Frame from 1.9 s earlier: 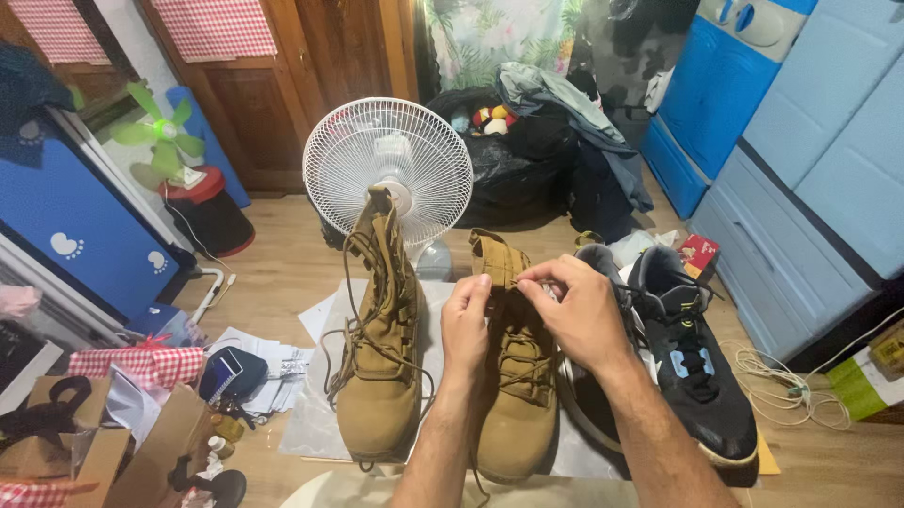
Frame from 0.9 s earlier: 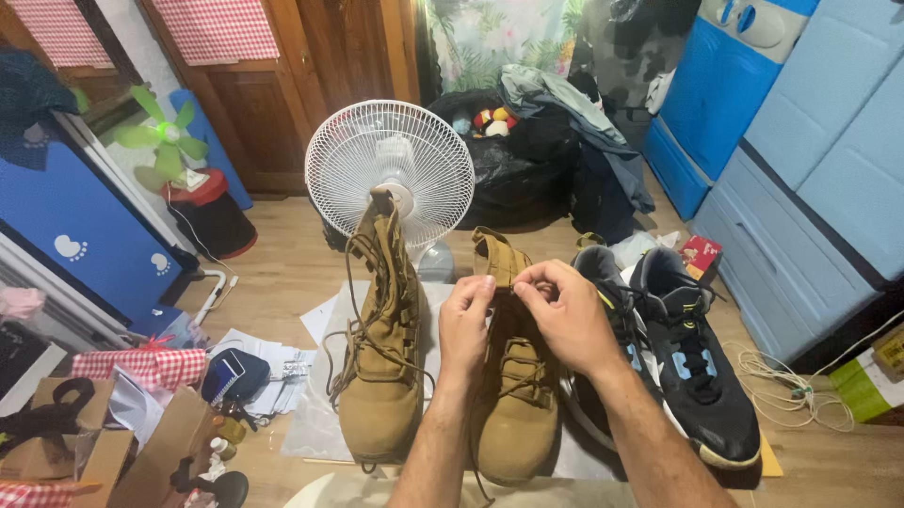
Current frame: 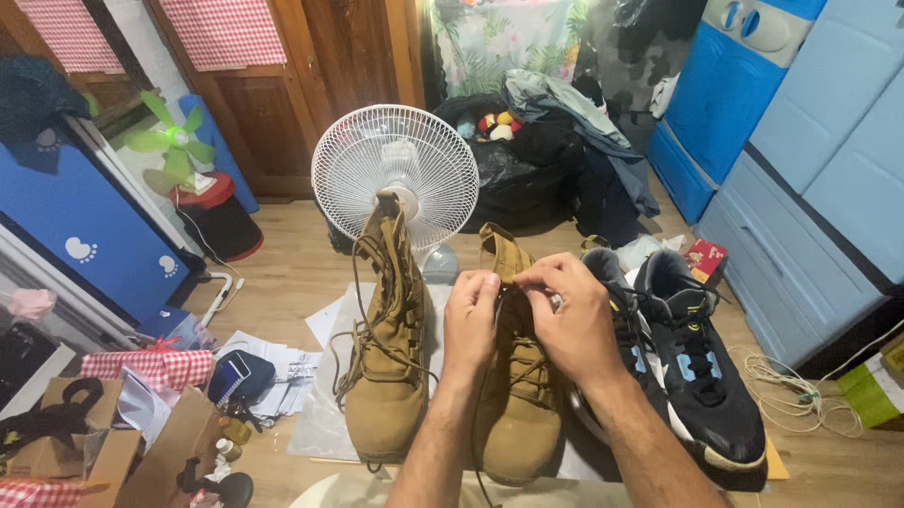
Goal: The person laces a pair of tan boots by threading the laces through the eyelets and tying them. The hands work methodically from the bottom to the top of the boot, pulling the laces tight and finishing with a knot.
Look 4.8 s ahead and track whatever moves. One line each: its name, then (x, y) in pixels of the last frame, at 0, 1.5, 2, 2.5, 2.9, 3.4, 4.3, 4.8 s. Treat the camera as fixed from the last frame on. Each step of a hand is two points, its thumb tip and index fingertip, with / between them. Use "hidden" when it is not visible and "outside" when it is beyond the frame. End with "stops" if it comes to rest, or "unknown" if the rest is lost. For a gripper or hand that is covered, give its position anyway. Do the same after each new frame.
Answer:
tan lace-up boot: (520, 371) (522, 368) (524, 365) (522, 360) (522, 360) (521, 351) (520, 363) (524, 359)
left hand: (492, 277)/(498, 278) (532, 275)/(537, 250) (540, 218)/(560, 200) (507, 270)/(494, 260) (518, 270)/(547, 286) (509, 287)/(534, 287) (538, 316)/(505, 245) (497, 257)/(498, 248)
right hand: (531, 285)/(521, 275) (585, 231)/(562, 229) (559, 258)/(566, 228) (571, 244)/(553, 241) (543, 279)/(533, 265) (539, 351)/(530, 325) (534, 269)/(505, 257) (572, 224)/(563, 215)

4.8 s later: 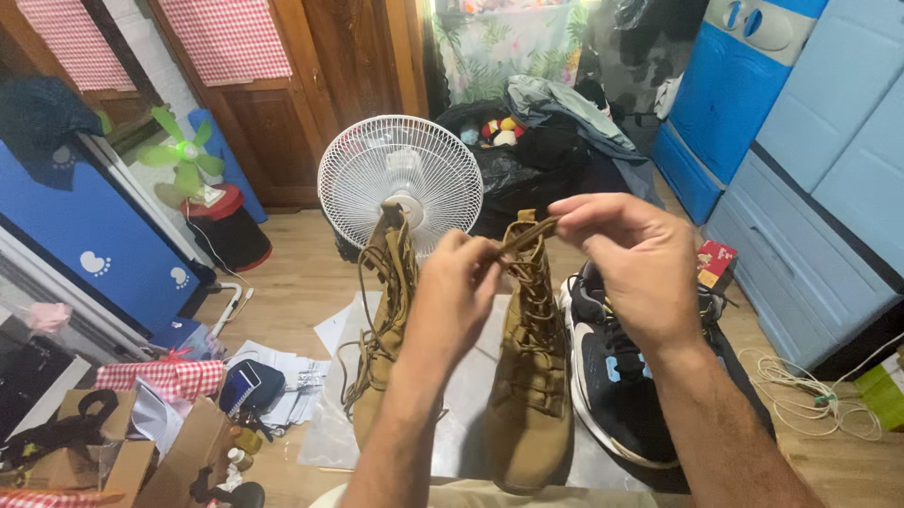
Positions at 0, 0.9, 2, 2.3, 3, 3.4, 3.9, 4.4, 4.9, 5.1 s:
tan lace-up boot: (531, 364) (537, 361) (531, 368) (535, 362) (528, 362) (526, 362) (488, 355) (399, 307) (406, 351) (406, 351)
tan lace-up boot: (387, 339) (387, 339) (387, 339) (387, 339) (403, 339) (404, 336) (367, 317) (485, 250) (538, 301) (539, 309)
left hand: (503, 264)/(504, 255) (531, 231)/(518, 229) (521, 277)/(523, 245) (441, 294)/(420, 270) (438, 337)/(381, 301) (424, 336)/(381, 299) (390, 303)/(361, 318) (522, 246)/(489, 252) (562, 295)/(520, 294) (555, 299)/(515, 298)
right hand: (577, 230)/(567, 222) (552, 258)/(548, 234) (534, 263)/(544, 261) (528, 269)/(556, 242) (511, 309)/(547, 285) (530, 303)/(544, 273) (501, 300)/(512, 261) (425, 325)/(428, 290) (433, 375)/(434, 338) (451, 400)/(449, 362)

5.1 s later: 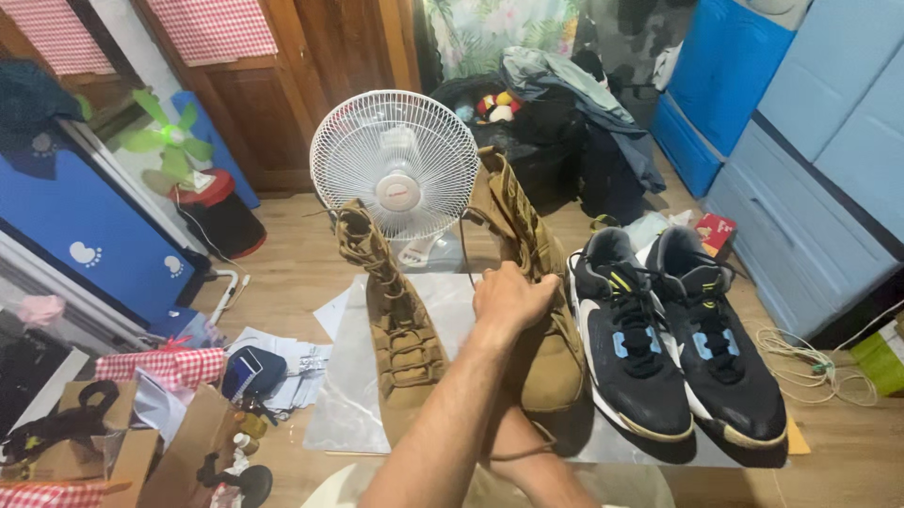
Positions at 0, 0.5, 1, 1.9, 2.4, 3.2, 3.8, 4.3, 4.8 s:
tan lace-up boot: (537, 289) (522, 296) (536, 318) (520, 320) (530, 322) (526, 324) (521, 324) (520, 317) (519, 315)
left hand: (553, 279)/(513, 278) (539, 290)/(500, 286) (548, 319)/(496, 271) (447, 378)/(375, 311) (443, 383)/(384, 310) (442, 385)/(380, 323) (436, 381)/(373, 323) (437, 364)/(379, 309) (525, 373)/(532, 351)
right hand: (449, 383)/(446, 346) (517, 388)/(502, 344) (548, 319)/(553, 309) (521, 307)/(538, 294) (532, 314)/(544, 293) (530, 311)/(544, 315) (525, 315)/(542, 316) (527, 318)/(545, 290) (536, 359)/(508, 345)

